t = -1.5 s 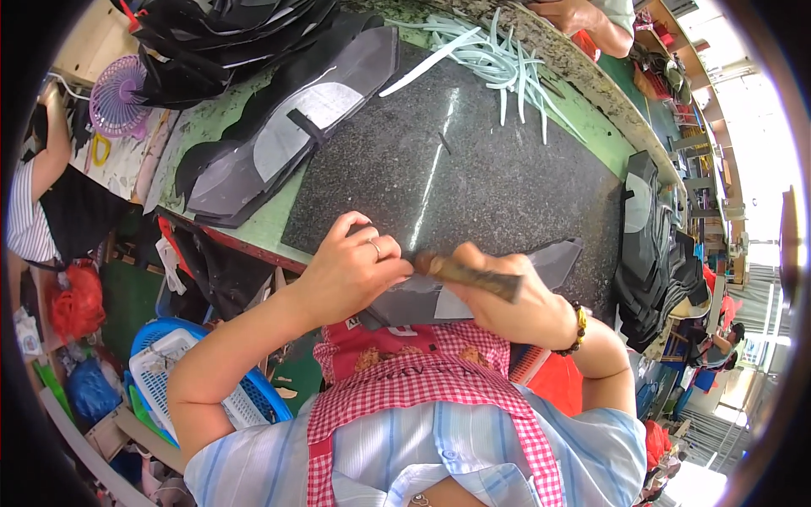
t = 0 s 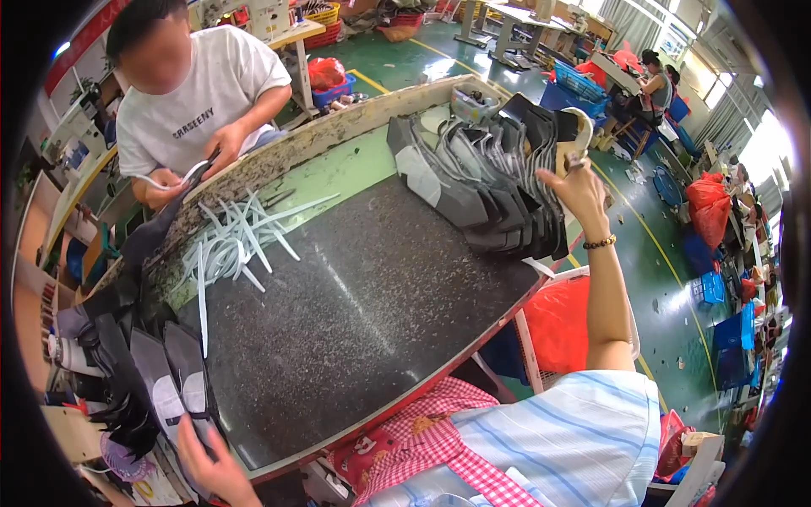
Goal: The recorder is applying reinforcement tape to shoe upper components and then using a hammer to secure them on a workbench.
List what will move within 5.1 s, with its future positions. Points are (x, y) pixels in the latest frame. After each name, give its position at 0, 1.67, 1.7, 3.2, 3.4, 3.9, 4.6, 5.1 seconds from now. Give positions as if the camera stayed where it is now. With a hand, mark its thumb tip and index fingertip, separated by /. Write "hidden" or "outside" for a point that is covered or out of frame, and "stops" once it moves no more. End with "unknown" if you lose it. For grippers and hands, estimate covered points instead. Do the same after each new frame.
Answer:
wooden-handled hammer: (577, 165) (427, 168) (426, 170) (436, 165) (443, 164) (426, 357) (408, 307) (399, 312)
gray shoe upper with white patch: (165, 395) (175, 413) stops
gray shoe upper with white patch: (424, 184) (412, 222) (409, 223) (493, 364) (421, 440) (377, 401) (378, 407) (352, 420)
gray shoe upper with white patch: hidden hidden hidden (438, 250) (408, 213) (391, 213) stops
left hand: (210, 429)/(187, 415) (406, 240)/(398, 207) (406, 239)/(398, 208) (454, 392)/(440, 375) (463, 433)/(441, 419) (365, 383)/(353, 369) (371, 360)/(374, 345) (379, 381)/(371, 354)
right hand: (539, 172)/(559, 163) (419, 196)/(434, 165) (421, 195)/(435, 165) (438, 193)/(443, 161) (437, 184)/(442, 157) (421, 372)/(411, 354) (398, 330)/(403, 315) (393, 332)/(388, 324)

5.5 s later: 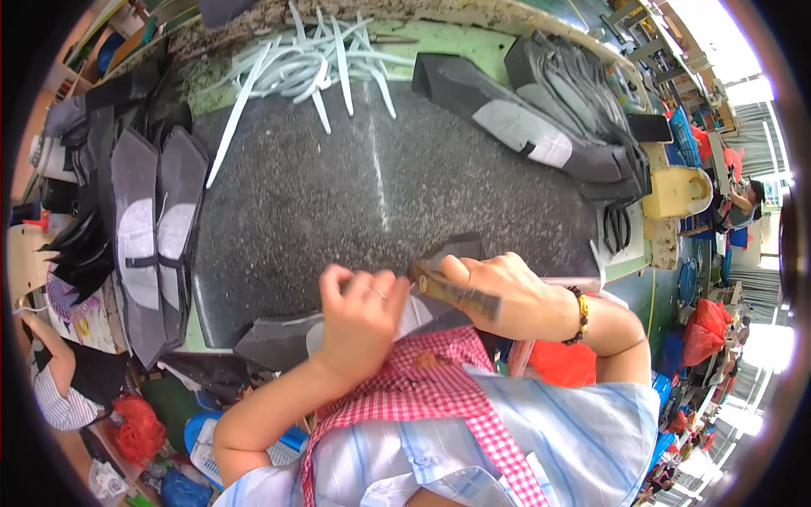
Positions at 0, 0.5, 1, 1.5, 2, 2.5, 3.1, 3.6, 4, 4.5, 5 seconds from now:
wooden-handled hammer: (454, 290) (453, 267) (428, 284) (400, 317) (439, 266) (434, 298) (402, 292) (375, 311) (390, 268) (630, 116) (586, 99)
gray shoe upper with white patch: (380, 327) (377, 319) (385, 322) (367, 339) (426, 306) (423, 315) (413, 315) (417, 312) (423, 301) (125, 238) (140, 251)
left hand: (396, 297)/(397, 281) (384, 311)/(383, 294) (370, 323)/(366, 304) (343, 335)/(339, 322) (394, 310)/(392, 296) (361, 325)/(371, 303) (338, 331)/(348, 313) (338, 333)/(332, 321) (380, 345)/(367, 312) (131, 310)/(116, 284) (527, 153)/(522, 121)
right hand: (447, 289)/(444, 267) (437, 291)/(429, 272) (417, 303)/(393, 281) (405, 329)/(373, 304) (421, 289)/(407, 269) (439, 308)/(407, 292) (394, 316)/(365, 297) (371, 323)/(350, 303) (380, 284)/(377, 263) (589, 115)/(609, 104) (545, 117)/(590, 95)

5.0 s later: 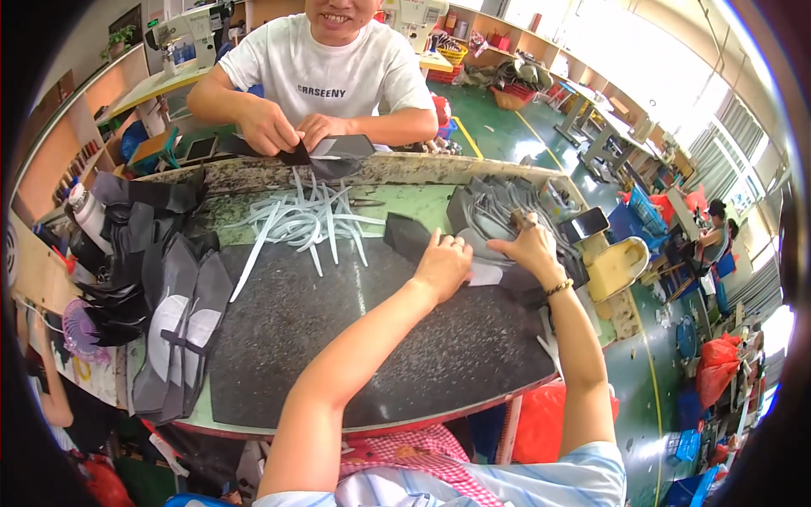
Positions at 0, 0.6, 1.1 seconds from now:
wooden-handled hammer: (522, 222) (528, 218) (476, 235)
gray shoe upper with white patch: (475, 269) (413, 343) (421, 368)
left hand: (475, 276)/(468, 253) (405, 367)/(397, 336) (416, 394)/(420, 368)
right hand: (490, 246)/(527, 218) (492, 245)/(521, 220) (485, 255)/(493, 233)

